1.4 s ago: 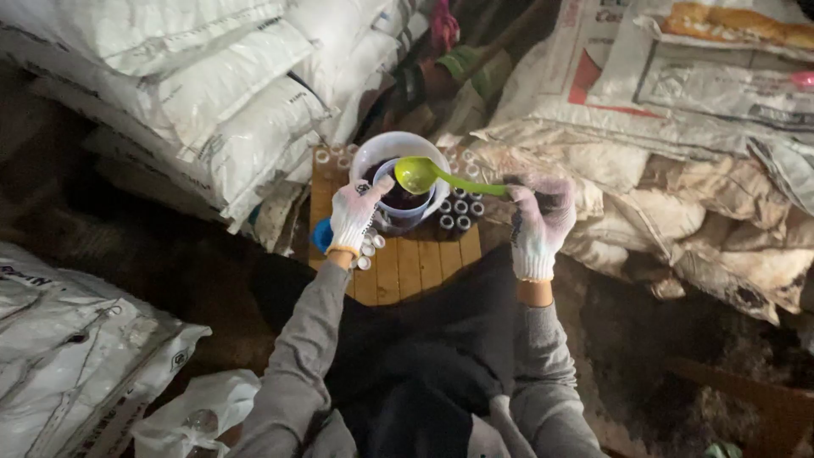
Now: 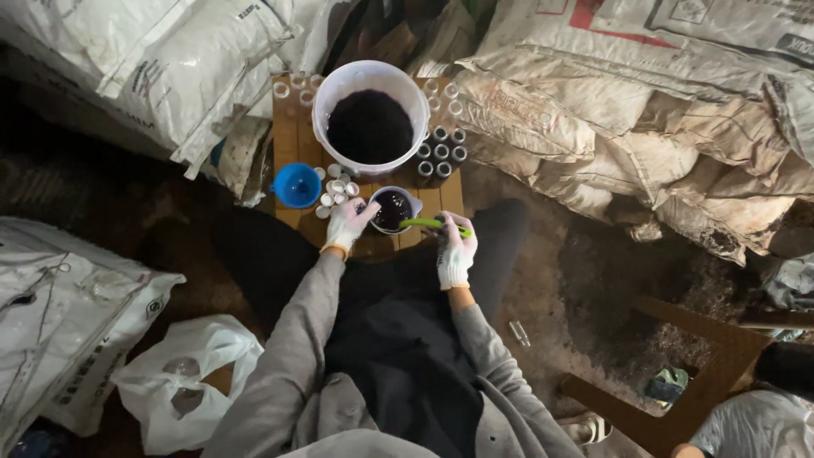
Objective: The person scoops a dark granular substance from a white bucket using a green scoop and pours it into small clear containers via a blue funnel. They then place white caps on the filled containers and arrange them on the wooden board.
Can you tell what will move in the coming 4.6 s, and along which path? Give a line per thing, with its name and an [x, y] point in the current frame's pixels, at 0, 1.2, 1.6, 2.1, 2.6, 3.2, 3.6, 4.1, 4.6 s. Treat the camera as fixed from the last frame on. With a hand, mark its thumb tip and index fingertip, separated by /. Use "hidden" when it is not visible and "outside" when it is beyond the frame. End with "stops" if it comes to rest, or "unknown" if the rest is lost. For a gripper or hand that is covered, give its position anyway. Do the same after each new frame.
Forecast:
green plastic ladle scoop: [422, 223] [404, 215] [401, 213] [407, 214] [395, 214] [388, 215] [403, 216] stops
blue funnel on a small bottle: [298, 186] [302, 187] [302, 181] [335, 184] [349, 192] [343, 181] [359, 184] [356, 182] [352, 181]
left hand: [378, 205]/[367, 218] [331, 188]/[287, 182] [298, 174]/[292, 172] [369, 193]/[344, 195] [371, 200]/[342, 192] [367, 199]/[345, 192] [375, 204]/[349, 190] [374, 208]/[356, 199] [372, 203]/[356, 202]
right hand: [444, 212]/[444, 213] [401, 228]/[403, 219] [422, 198]/[416, 201] [437, 203]/[431, 211] [394, 221]/[393, 216] [394, 220]/[390, 217] [408, 236]/[401, 227] [415, 239]/[409, 229] [413, 236]/[408, 227]

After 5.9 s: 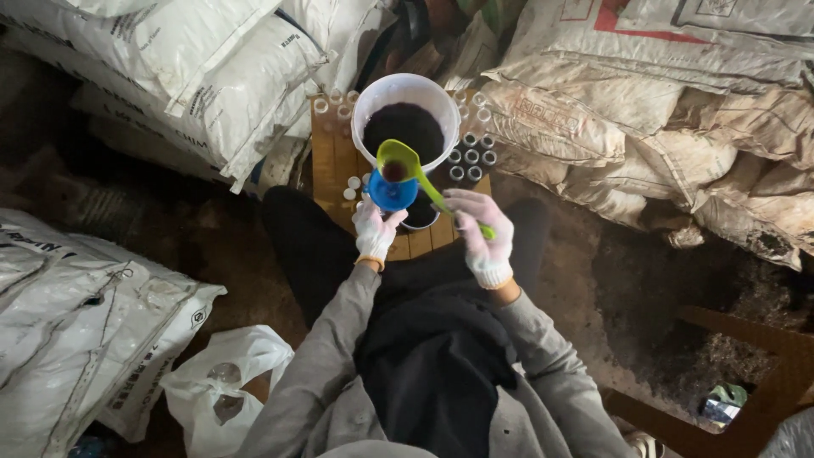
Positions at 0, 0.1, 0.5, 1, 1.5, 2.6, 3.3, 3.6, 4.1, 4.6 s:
green plastic ladle scoop: [424, 182] [418, 182] [423, 195] [421, 190] [461, 201] [447, 210] [443, 185] [423, 184] [420, 190] [410, 191]
right hand: [458, 213]/[446, 207] [446, 217]/[437, 207] [447, 240]/[438, 224] [451, 244]/[440, 231] [500, 202]/[498, 207] [484, 199]/[472, 201] [497, 182]/[484, 184] [458, 197]/[447, 194] [450, 221]/[442, 212] [448, 233]/[434, 219]

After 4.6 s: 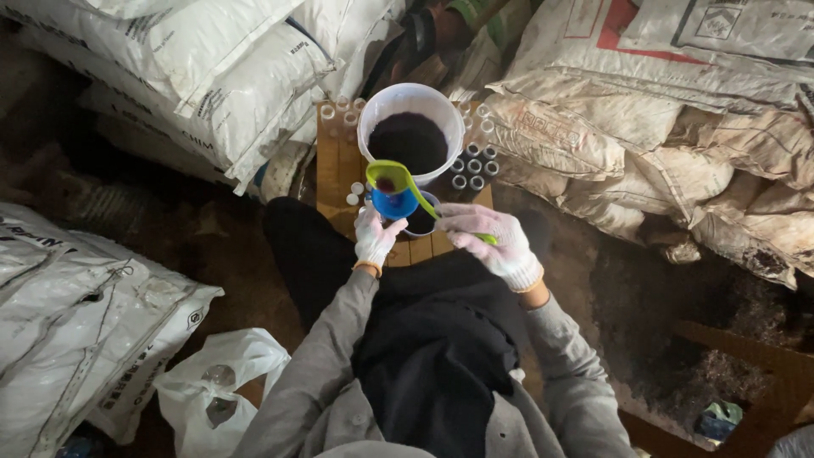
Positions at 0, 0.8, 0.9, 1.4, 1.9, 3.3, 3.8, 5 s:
green plastic ladle scoop: [418, 196] [440, 180] [457, 171] [462, 213] [439, 218] [462, 209] [460, 189] [413, 190]
right hand: [455, 239]/[441, 225] [482, 235]/[469, 219] [504, 208]/[491, 200] [497, 210]/[502, 213] [456, 227]/[455, 221] [511, 196]/[507, 204] [511, 179]/[511, 187] [437, 226]/[432, 211]

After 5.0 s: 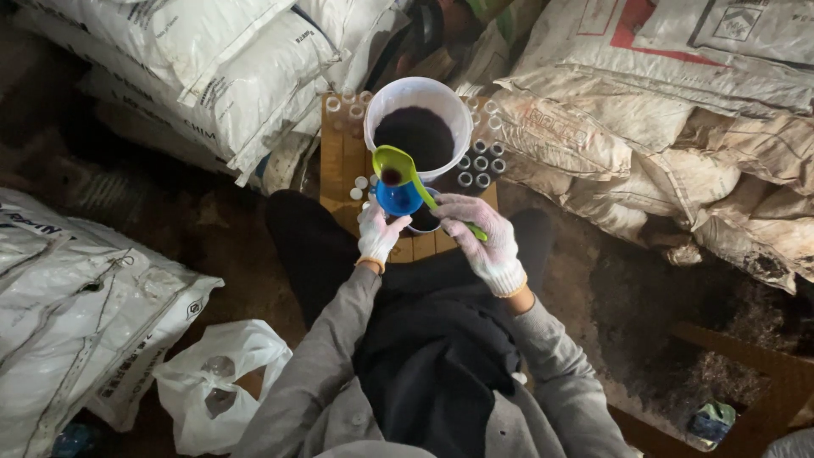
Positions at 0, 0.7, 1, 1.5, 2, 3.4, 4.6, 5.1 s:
green plastic ladle scoop: [420, 187] [447, 183] [475, 193] [442, 214] [442, 215] [437, 211] [444, 210] [434, 220]
right hand: [443, 224]/[438, 209] [487, 225]/[475, 216] [522, 195]/[519, 203] [446, 212]/[449, 206] [449, 210]/[454, 205] [449, 218]/[449, 211] [453, 229]/[450, 217] [429, 238]/[432, 223]

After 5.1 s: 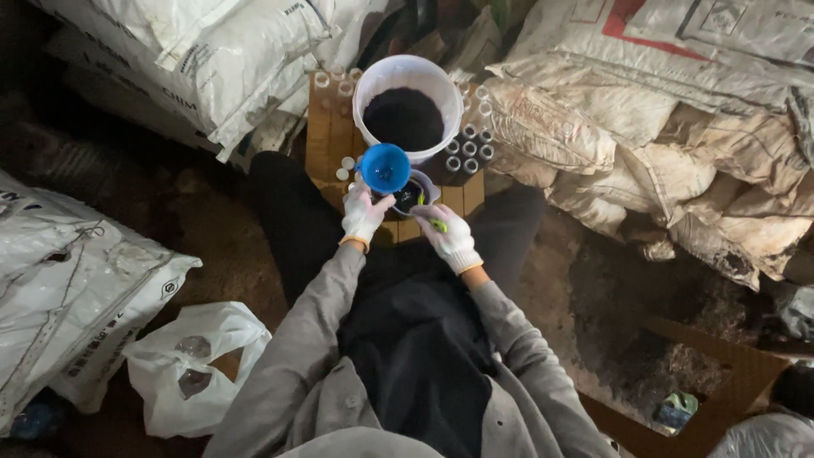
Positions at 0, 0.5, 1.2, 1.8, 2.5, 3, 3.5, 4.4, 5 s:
green plastic ladle scoop: [422, 205] [442, 196] [430, 199] [427, 203] [456, 190] [452, 170] [432, 160] [416, 165] [416, 165]
right hand: [417, 222]/[420, 208] [463, 199]/[458, 192] [432, 233]/[425, 223] [428, 229]/[425, 217] [489, 186]/[485, 181] [471, 181]/[467, 171] [441, 183]/[437, 168] [423, 205]/[416, 190] [432, 224]/[418, 200]

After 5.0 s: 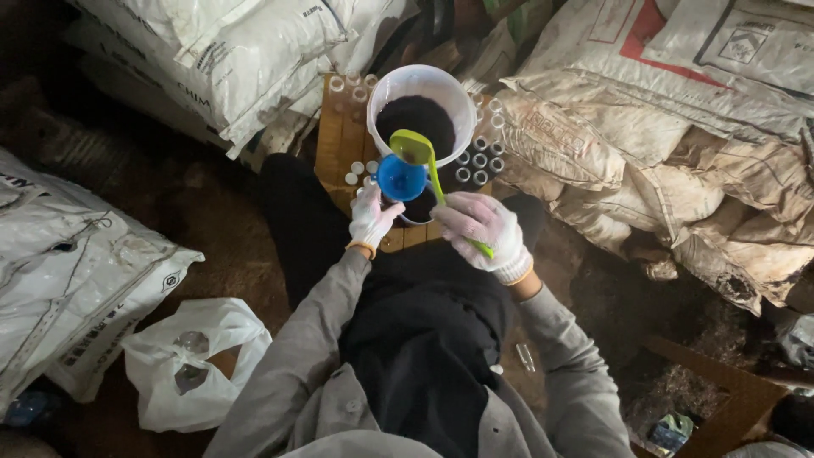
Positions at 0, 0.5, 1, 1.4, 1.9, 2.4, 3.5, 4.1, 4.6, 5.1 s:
green plastic ladle scoop: [434, 177] [440, 174] [432, 177] [449, 178] [445, 209] [439, 211] [468, 178] [431, 174] [443, 171] [448, 177]
right hand: [445, 236]/[433, 212] [454, 228]/[445, 209] [442, 236]/[431, 216] [465, 223]/[457, 211] [456, 212]/[452, 205] [446, 217]/[443, 210] [505, 172]/[505, 178] [448, 188]/[441, 175] [459, 200]/[453, 183] [466, 230]/[456, 204]

